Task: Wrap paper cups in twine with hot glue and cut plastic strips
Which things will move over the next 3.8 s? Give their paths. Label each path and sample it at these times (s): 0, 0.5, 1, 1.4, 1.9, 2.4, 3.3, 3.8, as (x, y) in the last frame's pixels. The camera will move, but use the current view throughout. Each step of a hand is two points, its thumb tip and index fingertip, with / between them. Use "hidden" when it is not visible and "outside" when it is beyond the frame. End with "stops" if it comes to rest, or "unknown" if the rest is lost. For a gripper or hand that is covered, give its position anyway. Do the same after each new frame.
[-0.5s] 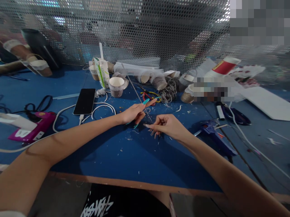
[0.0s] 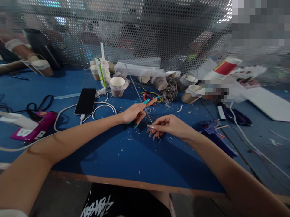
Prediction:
left hand: (183, 103)/(187, 101) (180, 100)/(185, 100) (178, 99)/(184, 100) (190, 114)/(188, 117) (191, 112)/(189, 118) (192, 113)/(189, 119) (191, 113)/(185, 122) (193, 113)/(181, 122)
right hand: (183, 127)/(184, 130) (181, 124)/(186, 126) (182, 123)/(184, 125) (183, 120)/(188, 121) (182, 120)/(186, 122) (184, 122)/(186, 123) (182, 124)/(185, 126) (182, 124)/(188, 125)

